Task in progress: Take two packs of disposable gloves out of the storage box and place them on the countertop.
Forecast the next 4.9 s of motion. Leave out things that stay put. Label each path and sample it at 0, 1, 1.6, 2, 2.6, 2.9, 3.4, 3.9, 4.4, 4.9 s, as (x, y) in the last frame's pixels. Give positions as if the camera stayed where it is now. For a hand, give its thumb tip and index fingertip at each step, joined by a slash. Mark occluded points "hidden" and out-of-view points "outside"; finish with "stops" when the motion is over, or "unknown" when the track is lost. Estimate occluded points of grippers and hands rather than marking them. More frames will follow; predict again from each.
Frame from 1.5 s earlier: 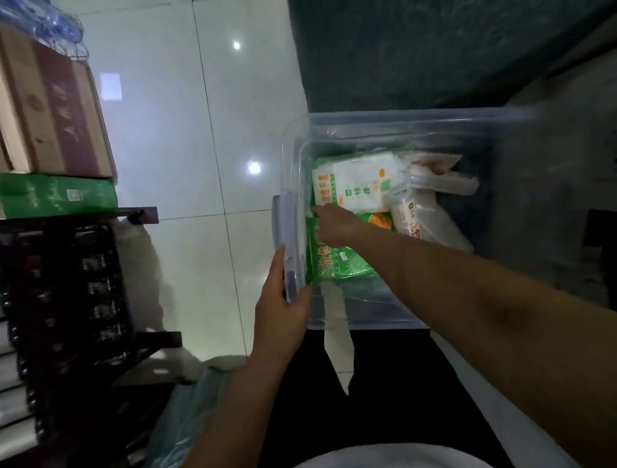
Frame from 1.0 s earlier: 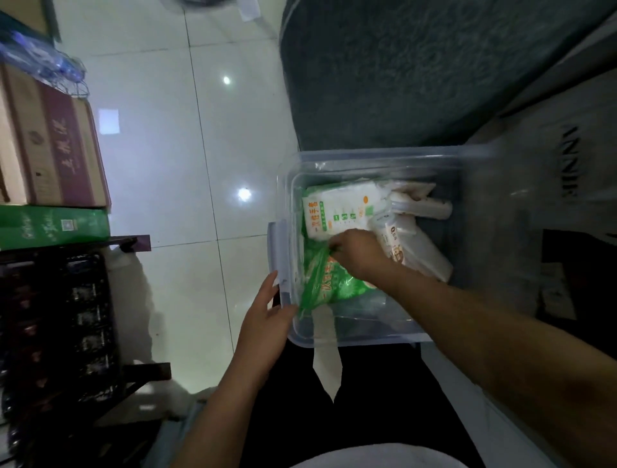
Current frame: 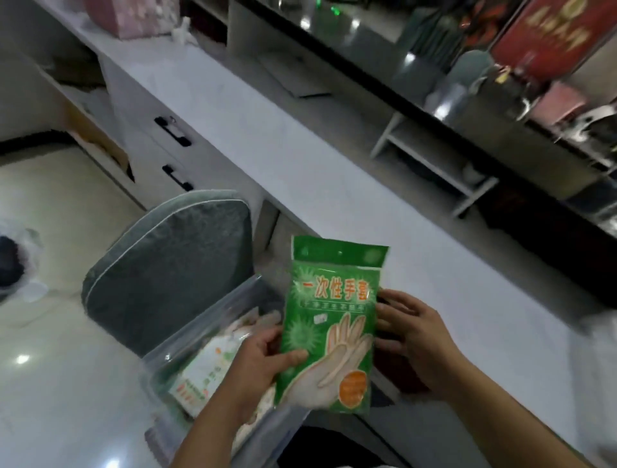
green disposable glove pack: (331, 325) (444, 284) (450, 290) stops
green disposable glove pack: (207, 371) (207, 371) (207, 371) (207, 371) (207, 371) (215, 361) (218, 376) (310, 341) (482, 353) (521, 332)
left hand: (305, 362)/(304, 336) (449, 285)/(449, 260) (401, 306)/(396, 271) (279, 425)/(261, 400) (216, 386)/(198, 356) (215, 373)/(194, 354) (202, 378)/(210, 373) (289, 356)/(292, 340) (510, 335)/(485, 333) (558, 320)/(550, 301)
right hand: (376, 310)/(371, 299) (488, 297)/(491, 282) (460, 305)/(454, 281) (341, 376)/(325, 356) (303, 424)/(301, 396) (300, 427)/(299, 398) (306, 403)/(306, 385) (370, 322)/(358, 318) (485, 351)/(439, 341) (578, 367)/(547, 344)

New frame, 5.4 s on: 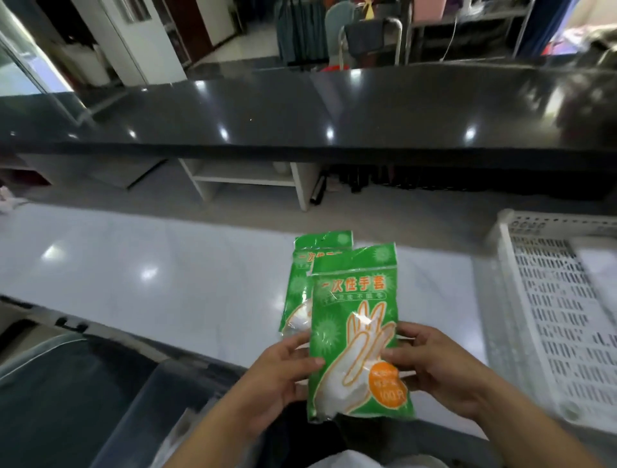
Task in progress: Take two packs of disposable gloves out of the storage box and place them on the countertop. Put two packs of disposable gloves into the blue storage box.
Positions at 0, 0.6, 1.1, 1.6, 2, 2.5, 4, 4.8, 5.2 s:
green disposable glove pack: (307, 270) (312, 278) (308, 277) (323, 303) outside hidden outside outside outside
green disposable glove pack: (357, 333) (319, 279) (316, 280) (335, 310) outside hidden outside outside outside
left hand: (325, 372)/(330, 346) (296, 302)/(298, 285) (292, 293)/(293, 285) (296, 323)/(314, 300) outside/(529, 391) outside outside outside outside
right hand: (380, 362)/(366, 345) (350, 303)/(346, 290) (339, 292)/(347, 278) (369, 344)/(366, 331) outside unknown

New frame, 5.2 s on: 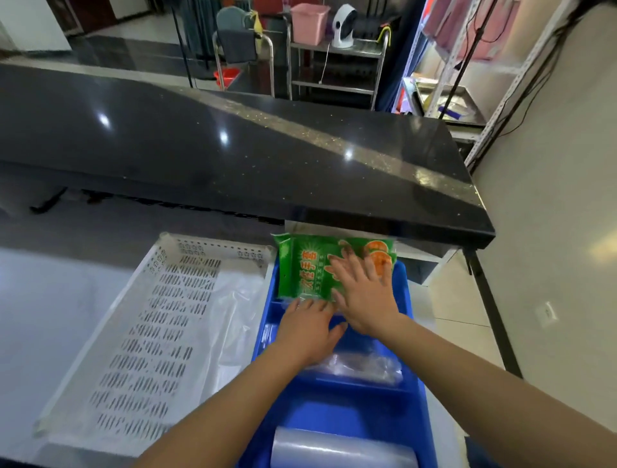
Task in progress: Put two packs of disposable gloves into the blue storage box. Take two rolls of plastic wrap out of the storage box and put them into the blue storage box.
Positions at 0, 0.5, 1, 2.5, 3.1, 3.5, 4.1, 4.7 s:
left hand: (344, 321)/(334, 301) (330, 316)/(329, 300) outside/(266, 407) outside outside outside outside outside
right hand: (333, 288)/(332, 257) (338, 302)/(344, 278) outside/(357, 424) outside outside outside outside outside

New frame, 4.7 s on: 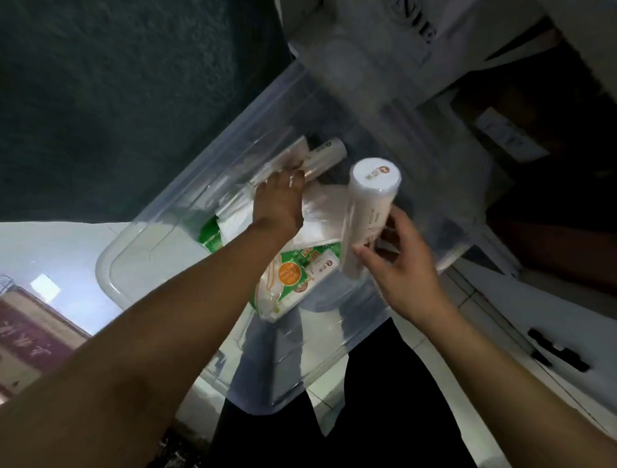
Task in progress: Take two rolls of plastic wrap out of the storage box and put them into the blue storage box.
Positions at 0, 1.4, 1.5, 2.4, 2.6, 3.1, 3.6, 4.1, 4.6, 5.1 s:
plastic wrap roll with printed label: (366, 217) (481, 436) outside outside outside outside outside outside outside outside
plastic wrap roll with printed label: (310, 166) (230, 449) outside outside outside outside hidden outside hidden outside
left hand: (287, 209)/(295, 172) outside outside outside outside unknown
right hand: (354, 248)/(370, 205) outside/(518, 453) outside outside outside outside outside outside outside outside

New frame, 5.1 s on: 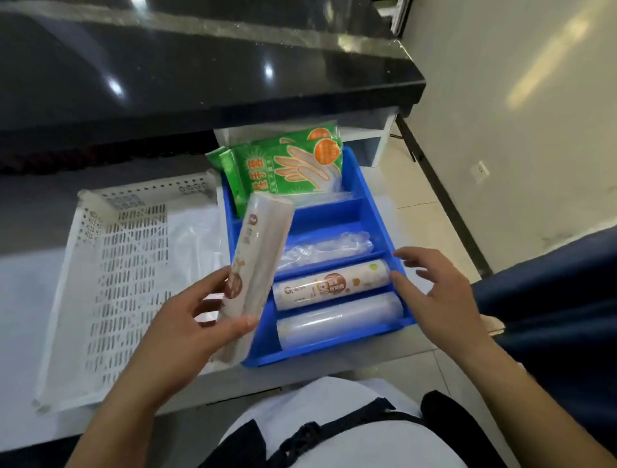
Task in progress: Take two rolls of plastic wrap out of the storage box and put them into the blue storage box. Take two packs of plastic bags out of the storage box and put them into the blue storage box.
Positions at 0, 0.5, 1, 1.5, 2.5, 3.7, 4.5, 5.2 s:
plastic wrap roll with printed label: (253, 278) (351, 289) (348, 295) (348, 295) (348, 295) hidden hidden hidden
left hand: (254, 322)/(240, 273) (332, 299)/(348, 264) (310, 269)/(296, 239) (287, 269)/(304, 289) outside/(203, 407) outside outside outside
right hand: (389, 272)/(391, 250) (422, 330)/(420, 308) (428, 330)/(426, 299) (406, 319)/(410, 283) (293, 424)/(269, 349) outside outside outside

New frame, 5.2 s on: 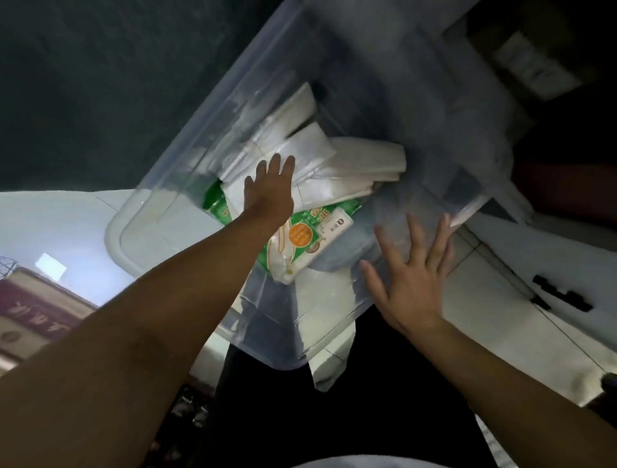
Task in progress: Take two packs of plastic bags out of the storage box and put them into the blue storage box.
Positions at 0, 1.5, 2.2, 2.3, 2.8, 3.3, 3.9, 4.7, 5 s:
banded bundle of white plastic bags: (284, 164) (367, 260) (413, 276) (417, 276) (427, 268) (429, 182) (378, 108) (400, 325) outside
bundle of translucent plastic bags: (270, 130) (270, 130) (279, 129) (280, 129) (290, 130) (305, 257) hidden outside outside
left hand: (281, 200)/(287, 157) (325, 242)/(326, 217) (266, 164)/(267, 125) (263, 160)/(265, 127) (273, 156)/(275, 148) (340, 307)/(347, 294) unknown
right hand: (366, 261)/(382, 226) (396, 281)/(391, 259) (455, 302)/(459, 282) (458, 301)/(461, 281) (490, 306)/(495, 288) outside unknown

